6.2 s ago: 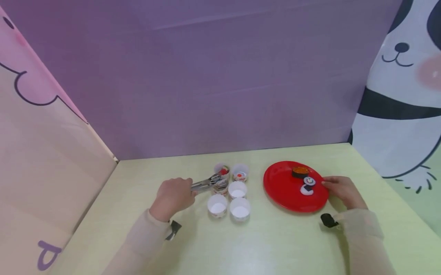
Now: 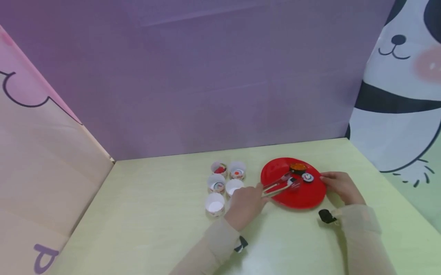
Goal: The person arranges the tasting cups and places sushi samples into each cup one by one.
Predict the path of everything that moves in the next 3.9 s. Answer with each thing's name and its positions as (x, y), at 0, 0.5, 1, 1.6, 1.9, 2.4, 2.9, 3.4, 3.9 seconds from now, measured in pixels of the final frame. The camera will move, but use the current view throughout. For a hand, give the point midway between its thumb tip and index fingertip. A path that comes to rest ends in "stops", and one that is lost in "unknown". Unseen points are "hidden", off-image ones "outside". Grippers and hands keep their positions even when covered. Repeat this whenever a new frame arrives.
metal serving tongs: (277, 188) (258, 183) (242, 184) (229, 186) (225, 187) (218, 192) stops
white sushi piece with black seaweed band: (291, 182) (274, 175) (260, 175) (247, 176) (242, 178) (236, 180) (235, 184) stops
left hand: (265, 197) (247, 192) (232, 193) (218, 196) (213, 198) (206, 202) stops

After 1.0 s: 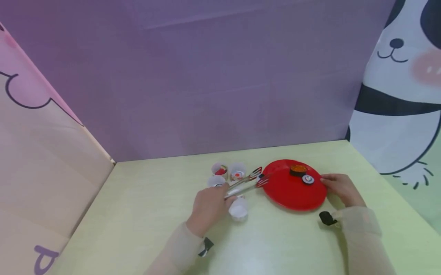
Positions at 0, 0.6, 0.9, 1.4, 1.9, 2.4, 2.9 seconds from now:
metal serving tongs: (243, 186) (230, 187) (226, 189) (219, 193) stops
white sushi piece with black seaweed band: (260, 176) (248, 177) (242, 179) (236, 182) (235, 185) stops
left hand: (233, 194) (219, 197) (213, 199) (206, 203) stops

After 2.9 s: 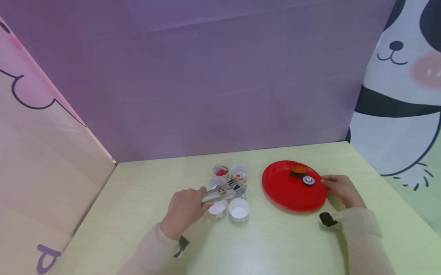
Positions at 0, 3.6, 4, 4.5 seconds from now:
metal serving tongs: (221, 193) (284, 179) stops
left hand: (208, 203) (272, 189) (274, 188) (276, 188)

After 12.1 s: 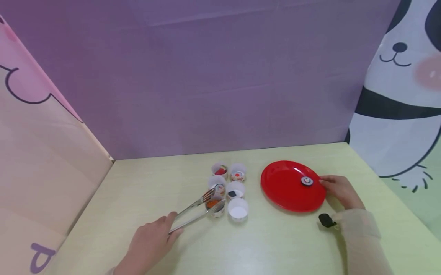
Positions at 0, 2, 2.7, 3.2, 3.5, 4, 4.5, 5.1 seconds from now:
metal serving tongs: (195, 212) (221, 193) (254, 183) (269, 184) (278, 185) (287, 186) (292, 186) (296, 188)
left hand: (181, 224) (204, 205) (238, 196) (255, 195) (264, 199) (273, 197) (278, 198) (282, 201)

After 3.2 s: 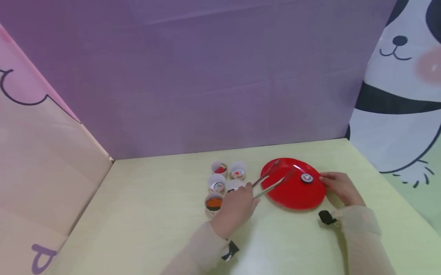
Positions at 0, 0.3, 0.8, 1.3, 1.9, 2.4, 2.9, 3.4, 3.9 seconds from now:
metal serving tongs: (269, 182) (278, 182) (286, 184) (291, 184) (295, 186) (295, 185) (294, 184) (291, 183) (281, 179)
round maki roll with smiley pattern: (307, 178) (307, 178) (307, 178) (307, 178) (307, 178) (306, 178) (305, 177) (302, 175) (295, 170)
left hand: (255, 194) (264, 197) (273, 195) (278, 196) (282, 199) (282, 198) (282, 196) (279, 194) (268, 192)

